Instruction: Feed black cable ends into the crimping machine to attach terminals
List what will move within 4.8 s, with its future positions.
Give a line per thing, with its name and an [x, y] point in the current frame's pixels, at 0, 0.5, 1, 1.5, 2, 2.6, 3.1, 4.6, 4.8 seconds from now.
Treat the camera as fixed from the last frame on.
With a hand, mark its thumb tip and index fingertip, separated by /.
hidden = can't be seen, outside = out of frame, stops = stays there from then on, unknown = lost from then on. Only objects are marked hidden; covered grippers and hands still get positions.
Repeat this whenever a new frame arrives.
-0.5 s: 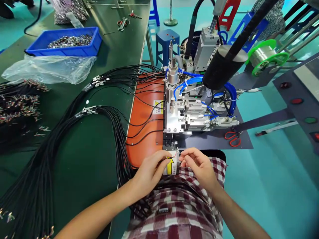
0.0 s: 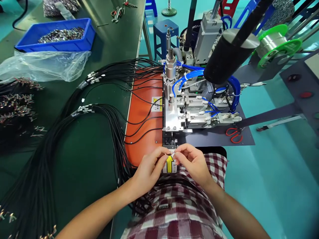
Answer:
left hand: [168, 157]/[172, 155] [169, 156]/[173, 150] [169, 160]/[174, 150] [167, 158]/[171, 148] [171, 159]/[173, 156] [171, 156]/[173, 158] [169, 155]/[171, 159] stops
right hand: [175, 153]/[176, 154] [178, 151]/[177, 154] [178, 151]/[175, 156] [173, 156]/[173, 160] [178, 155]/[176, 155] [175, 156]/[175, 157] [173, 156]/[175, 158] [174, 158]/[175, 162] [174, 159]/[174, 162]

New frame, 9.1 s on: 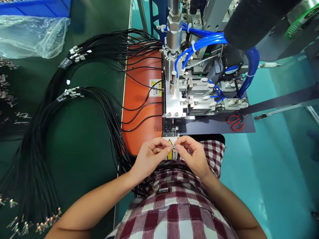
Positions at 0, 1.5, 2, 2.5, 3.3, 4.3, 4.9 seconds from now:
black cable with stripped wire ends: [171, 146] [170, 147] [170, 146] [171, 144] [174, 129] [171, 141] [175, 142]
left hand: [173, 147]/[171, 150] [173, 147]/[170, 150] [173, 146]/[170, 150] [174, 146]/[171, 146] [168, 134]/[173, 129] [178, 141]/[180, 142] [177, 146]/[173, 143]
right hand: [176, 145]/[176, 147] [175, 147]/[176, 150] [173, 146]/[174, 147] [177, 144]/[177, 148] [179, 127]/[180, 132] [180, 139]/[181, 145] [183, 146]/[182, 147]

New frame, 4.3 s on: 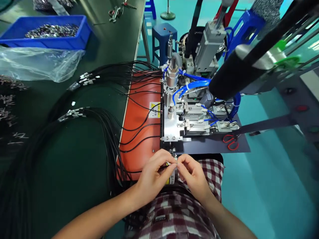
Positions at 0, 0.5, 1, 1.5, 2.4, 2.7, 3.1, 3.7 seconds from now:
black cable with stripped wire ends: [168, 164] [172, 165] [173, 170] [172, 171] [169, 168] [169, 167] stops
left hand: [175, 165]/[177, 165] [174, 170]/[170, 165] unknown
right hand: [177, 162]/[179, 168] [180, 170]/[179, 171] [176, 172]/[177, 172] [177, 170]/[177, 173] [173, 168]/[175, 172] stops

